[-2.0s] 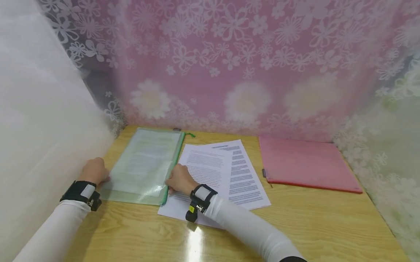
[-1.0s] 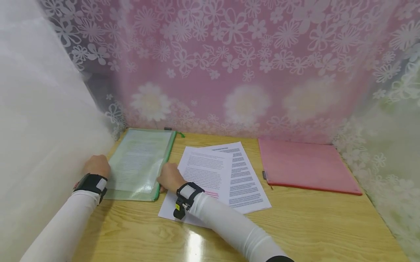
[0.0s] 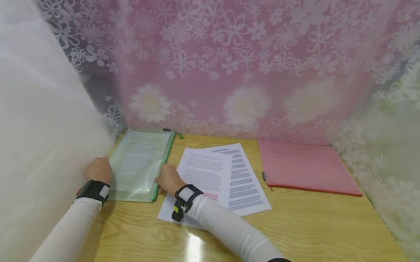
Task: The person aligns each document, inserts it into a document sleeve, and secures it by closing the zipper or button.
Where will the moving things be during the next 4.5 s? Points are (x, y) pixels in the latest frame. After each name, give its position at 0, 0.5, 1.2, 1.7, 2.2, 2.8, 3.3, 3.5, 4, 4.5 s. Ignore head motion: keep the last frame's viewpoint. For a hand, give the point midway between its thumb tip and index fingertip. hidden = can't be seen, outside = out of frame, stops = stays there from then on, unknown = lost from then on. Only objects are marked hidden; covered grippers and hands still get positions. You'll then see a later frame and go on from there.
left hand: (108, 167) (105, 171) (116, 175) (148, 171) (174, 187) (179, 200) (185, 196) stops
right hand: (161, 181) (160, 181) (213, 176) (265, 178) (271, 201) (285, 211) (279, 192) (279, 187) stops

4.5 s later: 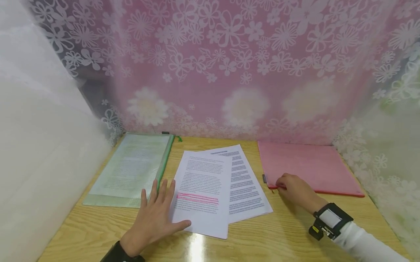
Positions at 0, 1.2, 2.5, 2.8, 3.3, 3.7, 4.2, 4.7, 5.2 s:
pink zippered document sleeve: (306, 167) (298, 168) (228, 175) (220, 176) (214, 176) stops
left hand: (185, 201) (184, 201) (195, 199) (204, 207) (212, 212) (210, 218) (213, 225) stops
right hand: (279, 188) (279, 179) (232, 201) (225, 205) (219, 207) (221, 211) (224, 216) (223, 221) (222, 223)

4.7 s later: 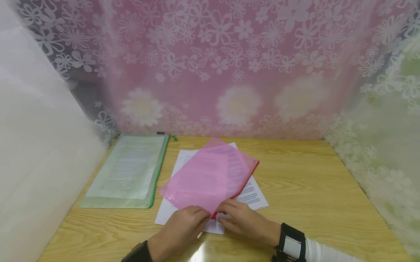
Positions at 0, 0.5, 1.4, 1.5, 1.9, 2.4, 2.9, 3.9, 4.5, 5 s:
right hand: (219, 217) (218, 219) (217, 221) (218, 220) (220, 218) (222, 219) (225, 218) (226, 223) stops

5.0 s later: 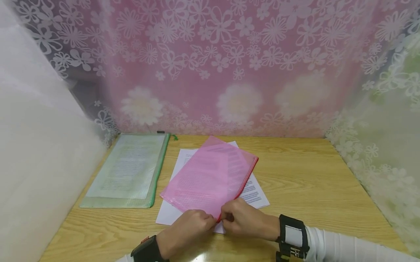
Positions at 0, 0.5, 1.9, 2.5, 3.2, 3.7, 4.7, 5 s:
right hand: (228, 223) (233, 215) (240, 205) (243, 200) (248, 194) (248, 191) (251, 187) (252, 185)

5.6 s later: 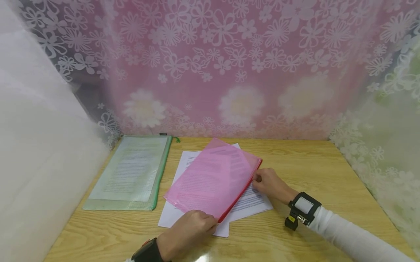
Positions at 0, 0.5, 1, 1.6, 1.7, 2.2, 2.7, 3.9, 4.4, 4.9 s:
right hand: (257, 183) (257, 182) (259, 180) (260, 177) (260, 177) (260, 177) (262, 176) (265, 173) stops

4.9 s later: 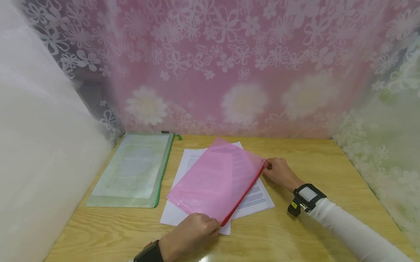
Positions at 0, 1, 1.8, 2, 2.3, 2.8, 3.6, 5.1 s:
left hand: (218, 232) (219, 234) (218, 233) (219, 233) (218, 235) (218, 236) (217, 237) (212, 203)
right hand: (267, 170) (267, 169) (268, 167) (268, 167) (268, 166) (269, 165) (271, 163) (283, 187)

